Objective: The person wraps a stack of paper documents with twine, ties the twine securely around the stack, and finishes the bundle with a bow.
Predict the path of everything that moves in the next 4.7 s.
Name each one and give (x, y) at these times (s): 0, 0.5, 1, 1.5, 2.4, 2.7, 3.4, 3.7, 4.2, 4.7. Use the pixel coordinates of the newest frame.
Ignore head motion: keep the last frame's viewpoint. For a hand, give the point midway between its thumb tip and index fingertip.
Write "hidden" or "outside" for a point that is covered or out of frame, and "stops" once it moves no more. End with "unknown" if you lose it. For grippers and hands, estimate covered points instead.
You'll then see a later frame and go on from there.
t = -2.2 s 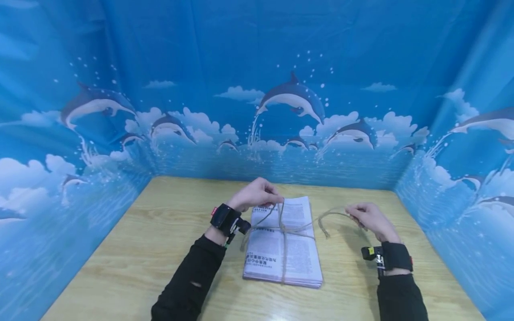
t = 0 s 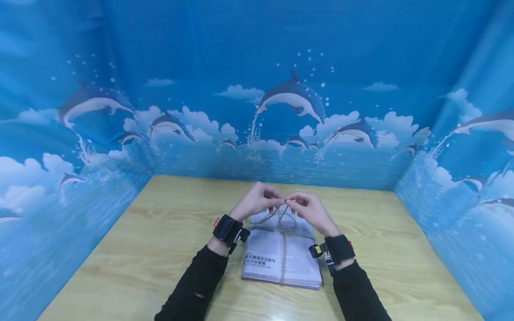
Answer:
left hand: (284, 203) (261, 217) (255, 228) (253, 226) (233, 197) (257, 197) (269, 243) (259, 240) (255, 244) (273, 232)

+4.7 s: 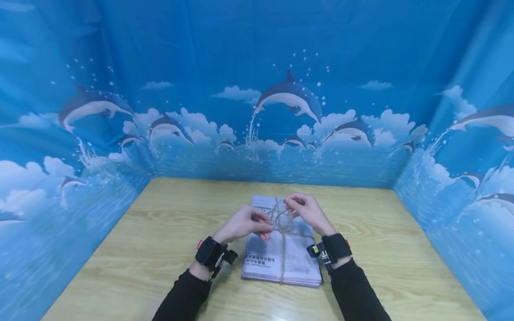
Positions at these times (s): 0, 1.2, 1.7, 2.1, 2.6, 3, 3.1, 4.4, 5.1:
left hand: (271, 231) (274, 218) (276, 204) (272, 204) (272, 203) (271, 202) (271, 202) (275, 204) (274, 205)
right hand: (284, 201) (282, 205) (281, 205) (287, 209) (305, 250) (337, 234) (341, 233) (301, 245) (284, 237)

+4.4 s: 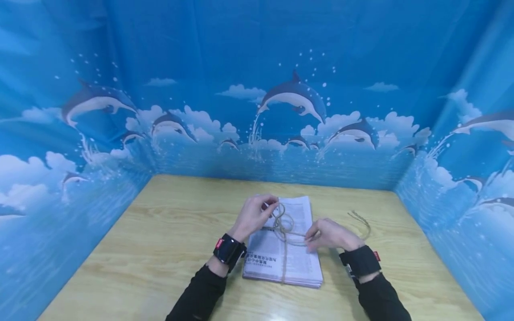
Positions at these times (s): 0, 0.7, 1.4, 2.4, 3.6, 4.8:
left hand: (278, 204) (278, 205) (279, 207) (279, 209) (280, 211) (278, 216)
right hand: (304, 245) (286, 237) (289, 232) (284, 238) (285, 228) (287, 223)

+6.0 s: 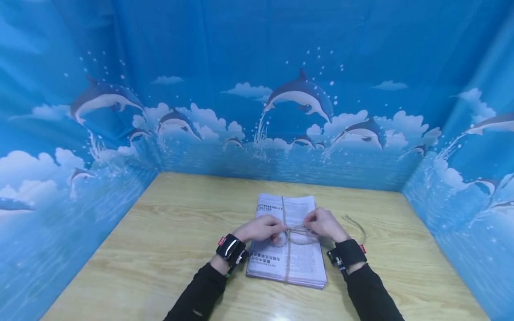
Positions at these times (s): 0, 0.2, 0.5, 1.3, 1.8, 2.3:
left hand: (281, 234) (282, 235) (281, 233) (269, 229) (267, 228) (266, 221)

